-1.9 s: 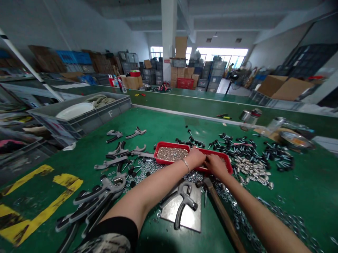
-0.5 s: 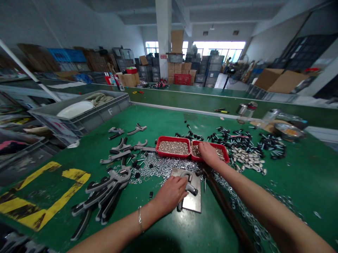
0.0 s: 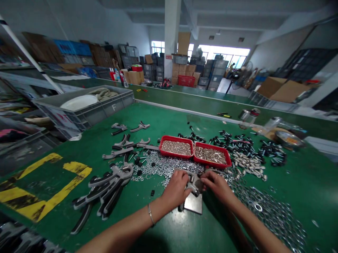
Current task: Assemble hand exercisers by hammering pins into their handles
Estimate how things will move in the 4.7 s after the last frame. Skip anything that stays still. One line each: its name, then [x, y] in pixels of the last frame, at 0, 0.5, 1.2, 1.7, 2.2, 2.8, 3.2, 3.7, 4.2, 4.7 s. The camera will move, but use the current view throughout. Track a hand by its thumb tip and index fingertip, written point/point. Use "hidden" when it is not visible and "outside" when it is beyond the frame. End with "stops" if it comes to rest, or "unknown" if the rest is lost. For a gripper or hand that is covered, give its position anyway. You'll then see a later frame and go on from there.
grey and black hand exerciser: [191, 184] [190, 186] [191, 186] [190, 185] [188, 187] [188, 192] stops
wooden-handled hammer: [222, 197] [222, 197] [222, 197] [222, 185] [208, 193] [230, 194] [244, 204] stops
red-handled screwdriver: [209, 177] [209, 177] [209, 177] [209, 177] [209, 177] [209, 177] [212, 169] [201, 173] [204, 173] [207, 180]
left hand: [190, 189]/[189, 184] [190, 189]/[189, 183] [189, 190]/[189, 184] [189, 191]/[190, 185] [188, 194]/[183, 168] [181, 185]/[181, 179] [186, 197]/[185, 183] stops
right hand: [202, 178]/[202, 181] [196, 172]/[198, 176] [193, 175]/[195, 176] [218, 186]/[218, 188] [206, 194]/[210, 199] [215, 178]/[216, 182] [208, 170]/[209, 173] [197, 176]/[199, 178] [204, 169]/[204, 178] [187, 151]/[187, 153]

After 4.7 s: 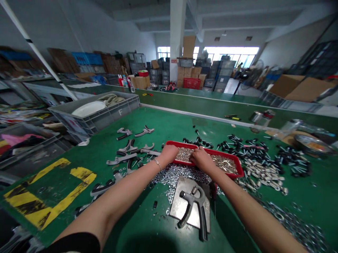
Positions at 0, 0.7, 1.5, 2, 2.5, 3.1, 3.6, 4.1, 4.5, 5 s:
wooden-handled hammer: [263, 230] [263, 230] [263, 230] [263, 230] [265, 224] [240, 216] [221, 222] [244, 224] [244, 231] [244, 231]
red-handled screwdriver: [214, 193] [214, 193] [214, 193] [214, 193] [214, 193] [214, 193] [214, 193] [214, 193] [219, 185] [215, 191]
right hand: [192, 159]/[193, 160] [196, 160]/[195, 161] [199, 205]/[195, 203] [217, 209]/[210, 206] [252, 232]/[247, 220] [237, 216]/[234, 218] [223, 225]/[225, 231] [228, 203]/[229, 205] [214, 182]/[217, 185] [210, 189]/[210, 191]

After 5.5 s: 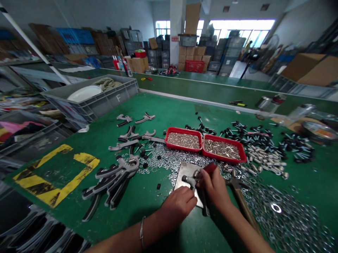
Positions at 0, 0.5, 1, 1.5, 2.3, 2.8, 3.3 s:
grey and black hand exerciser: [193, 184] [197, 186] [199, 185] [198, 185] [196, 185] [172, 185] [121, 174]
wooden-handled hammer: [243, 206] [244, 205] [244, 205] [247, 203] [216, 183] hidden hidden
red-handled screwdriver: [208, 171] [229, 163] [219, 197] stops
left hand: [196, 204]/[193, 204] [190, 190]/[194, 189] [197, 179]/[195, 178] [196, 182]/[195, 181] [189, 180]/[187, 178] [165, 176]/[165, 173] [105, 168]/[109, 163]
right hand: [202, 172]/[206, 174] [223, 168]/[222, 170] [234, 197]/[231, 193] [248, 209]/[248, 205] [215, 186]/[213, 189] unknown

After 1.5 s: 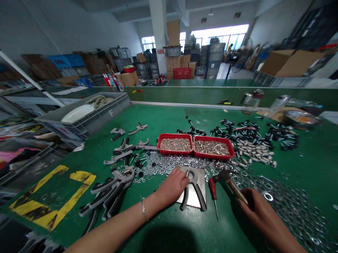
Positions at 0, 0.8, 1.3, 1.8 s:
grey and black hand exerciser: [192, 185] [191, 185] [166, 189] [117, 186]
wooden-handled hammer: [239, 195] [206, 180] hidden hidden
left hand: [189, 182]/[189, 182] [183, 181]/[181, 180] [157, 181]/[157, 178] [99, 181]/[103, 176]
right hand: [239, 200]/[240, 196] [205, 182]/[205, 186] unknown

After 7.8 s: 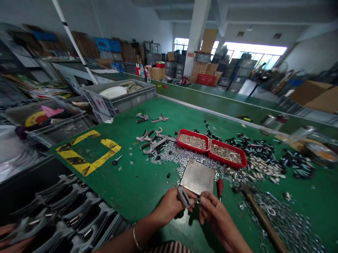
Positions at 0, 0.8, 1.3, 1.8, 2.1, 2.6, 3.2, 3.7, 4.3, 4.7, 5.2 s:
grey and black hand exerciser: [186, 200] [198, 186] [208, 209] [196, 165] [201, 159] [208, 166] [210, 166] [217, 163] [218, 173] [217, 175] [220, 173]
left hand: [197, 201]/[196, 200] [195, 190]/[193, 181] [211, 222]/[208, 205] [196, 157]/[194, 161] [201, 155]/[199, 159] [204, 165]/[203, 164] [204, 163]/[203, 165] [210, 162]/[208, 168] [207, 166]/[208, 168] [206, 167]/[207, 169] [210, 170]/[209, 172]
right hand: [202, 197]/[200, 200] [208, 192]/[209, 189] [211, 194]/[210, 193] [228, 176]/[226, 178] [228, 172]/[227, 174] [209, 171]/[206, 172] [214, 179]/[210, 170] [247, 159]/[248, 159] [219, 179]/[220, 171] [216, 187]/[214, 177] [217, 181]/[212, 182]

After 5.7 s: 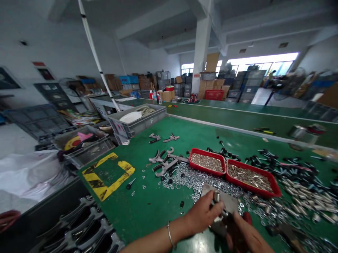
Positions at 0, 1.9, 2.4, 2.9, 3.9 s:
wooden-handled hammer: [293, 239] [293, 239] [300, 240] [307, 242] hidden
grey and black hand exerciser: [223, 214] [239, 202] [226, 195] [226, 195] [223, 198]
left hand: [223, 204]/[223, 206] [237, 198]/[234, 194] [242, 175]/[240, 176] [265, 216]/[264, 216] [221, 192]/[222, 194]
right hand: [235, 219]/[228, 224] [256, 236]/[252, 242] unknown

